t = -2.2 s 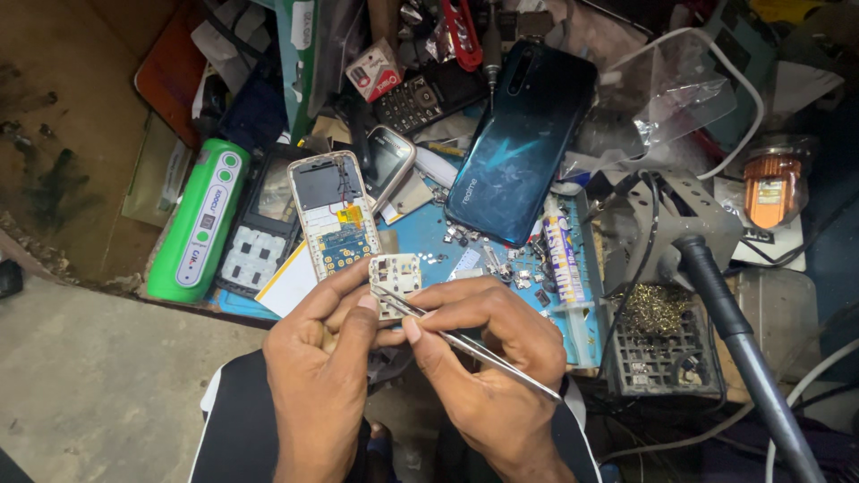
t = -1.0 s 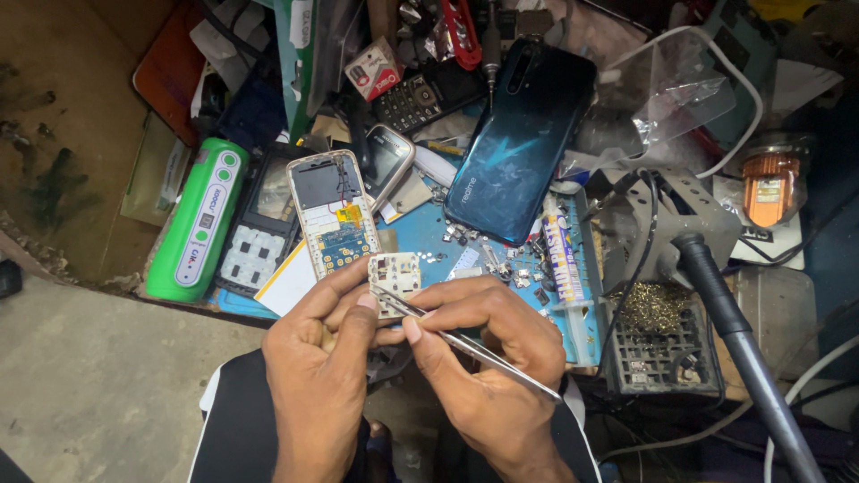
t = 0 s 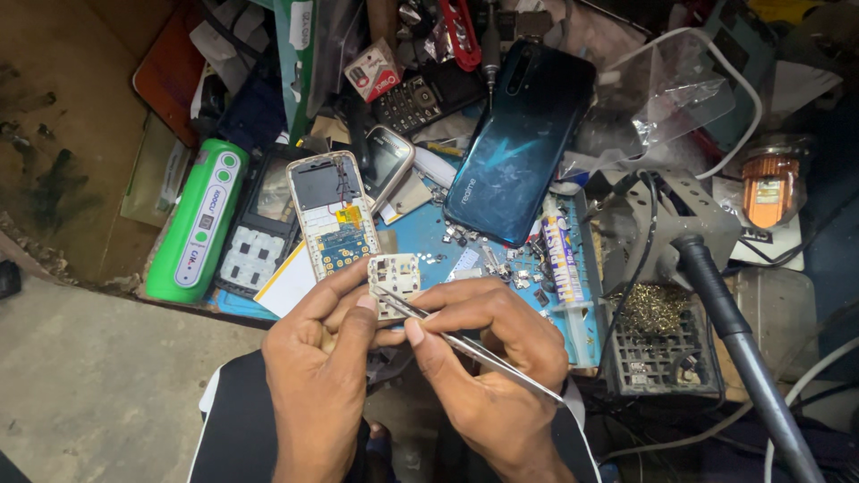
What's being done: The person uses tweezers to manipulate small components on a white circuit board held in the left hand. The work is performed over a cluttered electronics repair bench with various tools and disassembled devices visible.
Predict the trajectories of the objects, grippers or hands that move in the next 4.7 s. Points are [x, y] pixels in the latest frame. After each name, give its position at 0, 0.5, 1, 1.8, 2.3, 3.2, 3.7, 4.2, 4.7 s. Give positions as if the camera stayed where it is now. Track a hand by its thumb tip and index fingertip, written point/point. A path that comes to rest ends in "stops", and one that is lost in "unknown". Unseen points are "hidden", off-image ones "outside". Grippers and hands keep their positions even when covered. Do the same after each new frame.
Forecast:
metal tweezers: [470, 346] [469, 342] [468, 344] [466, 348] [466, 347] [468, 346] [468, 345] [534, 350] [525, 342]
right hand: [415, 329]/[431, 321] [415, 324]/[431, 320] [412, 322]/[431, 318] [408, 327]/[427, 322] [408, 327]/[427, 322] [412, 322]/[431, 318] [411, 324]/[427, 319] [480, 319]/[506, 317] [472, 314]/[491, 307]

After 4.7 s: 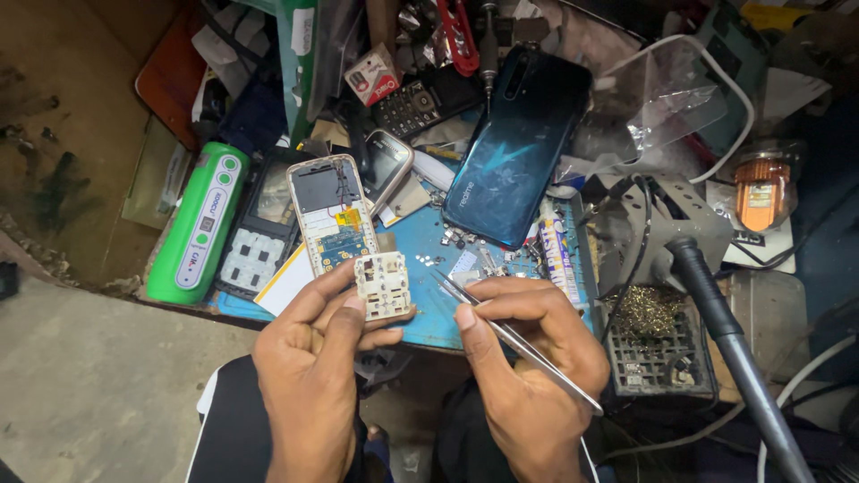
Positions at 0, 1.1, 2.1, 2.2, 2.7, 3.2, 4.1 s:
metal tweezers: [518, 342] [507, 315] [514, 326] [520, 330] [539, 340] [524, 328] [534, 329]
right hand: [466, 314]/[484, 308] [463, 293]/[472, 289] [467, 297]/[480, 293] [473, 298]/[486, 294] [488, 303]/[507, 298] [473, 299]/[489, 294] [483, 297]/[500, 294]

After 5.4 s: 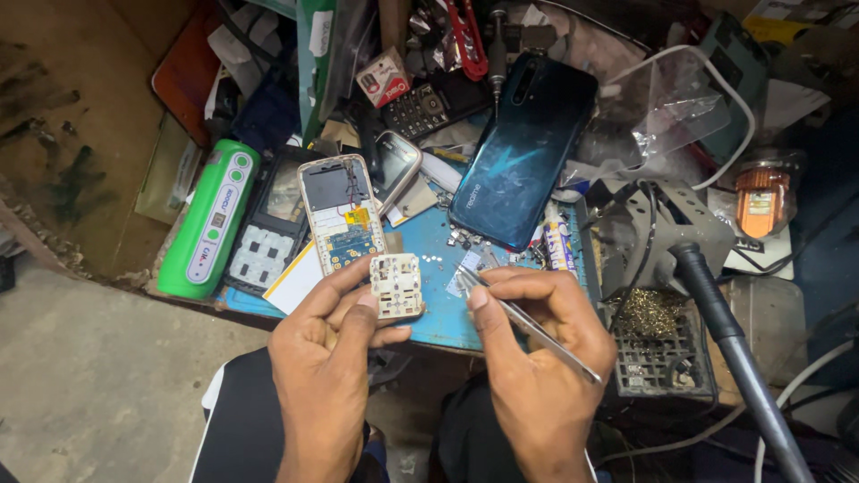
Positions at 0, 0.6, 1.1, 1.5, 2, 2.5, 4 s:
metal tweezers: [530, 323] [518, 320] [534, 335] [543, 333] [542, 331] [532, 330] [521, 345]
right hand: [477, 296]/[493, 292] [471, 296]/[484, 291] [477, 304]/[496, 300] [487, 299]/[505, 296] [490, 302]/[505, 295] [482, 307]/[496, 298] [467, 321]/[483, 319]

